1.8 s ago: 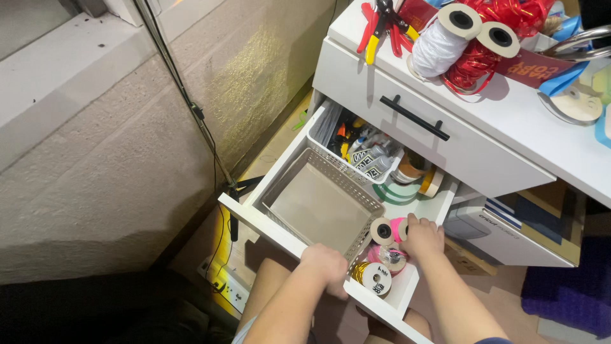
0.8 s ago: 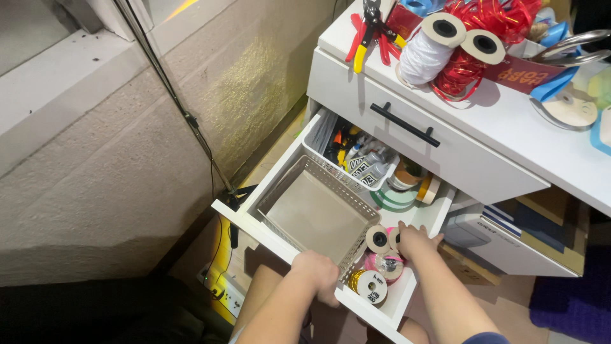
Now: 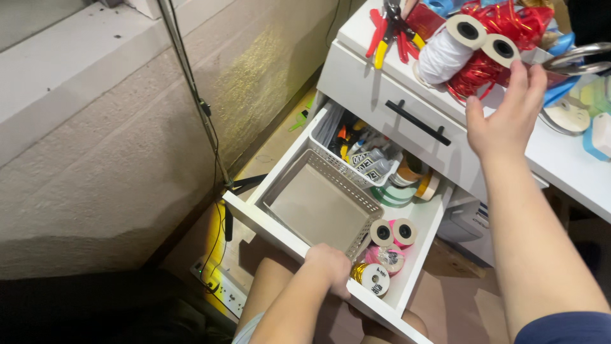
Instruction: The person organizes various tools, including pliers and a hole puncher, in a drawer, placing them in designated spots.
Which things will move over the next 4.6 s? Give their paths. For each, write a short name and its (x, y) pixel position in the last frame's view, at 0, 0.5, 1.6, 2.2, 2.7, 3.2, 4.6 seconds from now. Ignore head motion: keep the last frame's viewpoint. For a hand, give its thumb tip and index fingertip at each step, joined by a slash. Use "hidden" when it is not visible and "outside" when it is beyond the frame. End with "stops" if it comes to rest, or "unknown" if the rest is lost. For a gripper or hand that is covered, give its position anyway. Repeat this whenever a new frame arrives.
red ribbon spool: (483, 69) (490, 81) (413, 306) (436, 315) (431, 313) (450, 298) (418, 241)
left hand: (352, 305)/(338, 284) (349, 302)/(337, 284) (420, 337)/(398, 279) (402, 339)/(401, 343) outside/(396, 328) (463, 313)/(456, 295) (387, 271)/(382, 232)
right hand: (474, 103)/(518, 69) (479, 100)/(500, 108) (442, 338)/(431, 315) outside/(463, 330) outside/(460, 333) (480, 334)/(482, 323) (457, 252)/(442, 233)

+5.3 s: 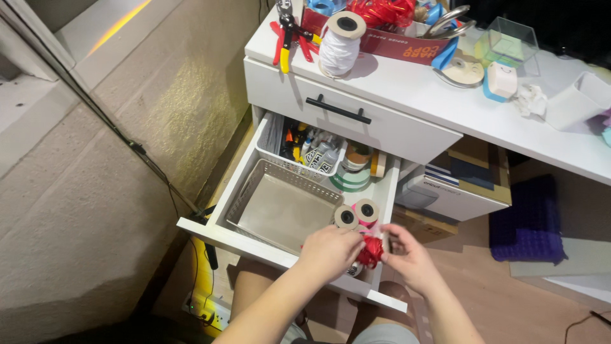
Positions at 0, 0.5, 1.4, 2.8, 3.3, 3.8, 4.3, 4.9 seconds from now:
red ribbon spool: (370, 249) (365, 277) (366, 227) (360, 198) (365, 192) (370, 192) stops
white ribbon spool: (341, 44) (341, 44) (341, 44) (341, 44) (341, 44) (341, 44) (366, 75) (356, 183)
left hand: (364, 250)/(356, 253) (364, 263)/(367, 269) (333, 254)/(323, 262) (310, 267)/(316, 261) (321, 283)/(317, 255) (326, 290)/(316, 259) stops
right hand: (381, 261)/(378, 233) (399, 273)/(385, 254) (380, 234)/(386, 215) (350, 201)/(366, 192) (369, 183)/(369, 177) (356, 86)/(364, 56) (364, 95)/(387, 88) (356, 195)/(367, 172)

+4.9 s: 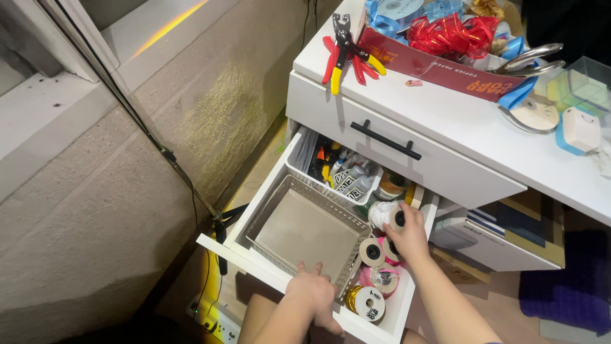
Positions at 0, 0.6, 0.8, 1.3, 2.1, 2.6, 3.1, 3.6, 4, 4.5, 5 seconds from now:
white ribbon spool: (388, 216) (381, 221) (378, 220) (374, 222) (379, 220) stops
right hand: (387, 230)/(401, 207) (383, 239)/(384, 214) (379, 237)/(379, 213) (380, 243)/(375, 213) (349, 283)/(361, 274) (354, 276)/(363, 286) (365, 259)/(359, 246) (363, 257)/(368, 252) (364, 256)/(364, 252) (364, 252)/(359, 246) (372, 264)/(379, 243)

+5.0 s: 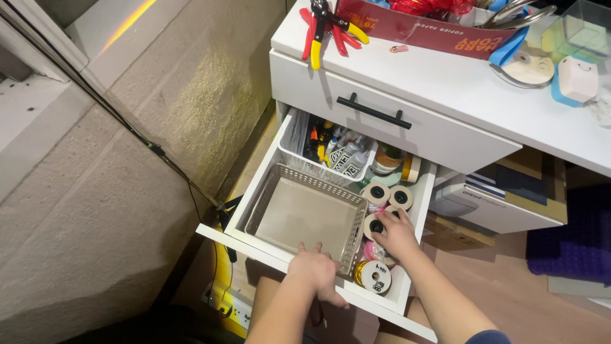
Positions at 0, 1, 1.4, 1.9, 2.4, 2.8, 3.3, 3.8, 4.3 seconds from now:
right hand: (373, 238)/(379, 218) (368, 248)/(369, 216) (365, 245)/(366, 219) (363, 242)/(366, 225) (367, 238)/(363, 225) (360, 234)/(362, 219) (367, 250)/(369, 218) (365, 251)/(372, 215) (363, 266)/(372, 240)

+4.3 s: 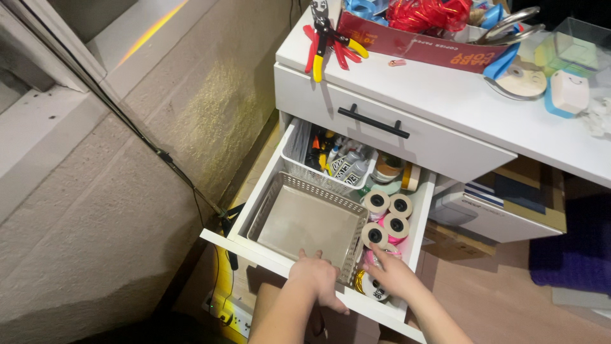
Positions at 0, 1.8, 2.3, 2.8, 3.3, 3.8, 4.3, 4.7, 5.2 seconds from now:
silver hole puncher: (508, 28) (508, 28) (508, 28) (508, 28) (508, 28) (508, 28) (481, 34) (506, 39) (535, 73)
left hand: (348, 321)/(336, 282) (313, 64)/(308, 65) (315, 70)/(303, 60) (329, 64)/(306, 54) (320, 235)/(301, 217) (313, 248)/(303, 238) (311, 248)/(303, 241) stops

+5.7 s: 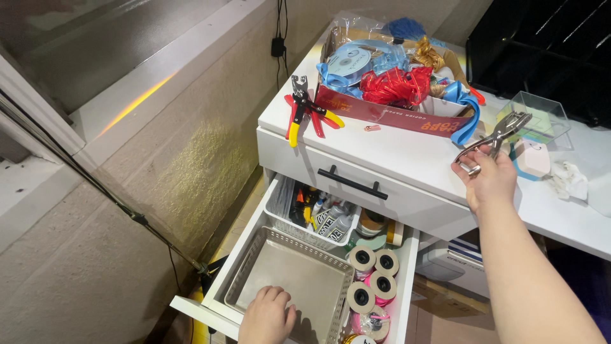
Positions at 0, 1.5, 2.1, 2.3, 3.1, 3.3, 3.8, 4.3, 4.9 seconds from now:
silver hole puncher: (495, 140) (483, 133) (480, 131) (477, 130) (373, 256) (337, 279) (319, 308) (323, 313) (316, 315)
yellow and red handled pliers: (305, 106) (299, 107) (221, 246) (236, 255) (238, 256) (240, 257) stops
left hand: (294, 313)/(289, 307) (291, 129)/(280, 133) (219, 270)/(212, 272) (221, 288)/(217, 276) (224, 284)/(220, 283) (225, 285)/(221, 284) (227, 286)/(221, 283) (226, 285)/(221, 282) (223, 282)/(222, 283)
right hand: (479, 160)/(483, 157) (486, 154)/(473, 159) (481, 153)/(471, 159) (478, 150)/(470, 159) (374, 272)/(370, 282) (340, 288)/(336, 302) (327, 313)/(321, 304) (332, 333)/(330, 327) (328, 330)/(327, 313)

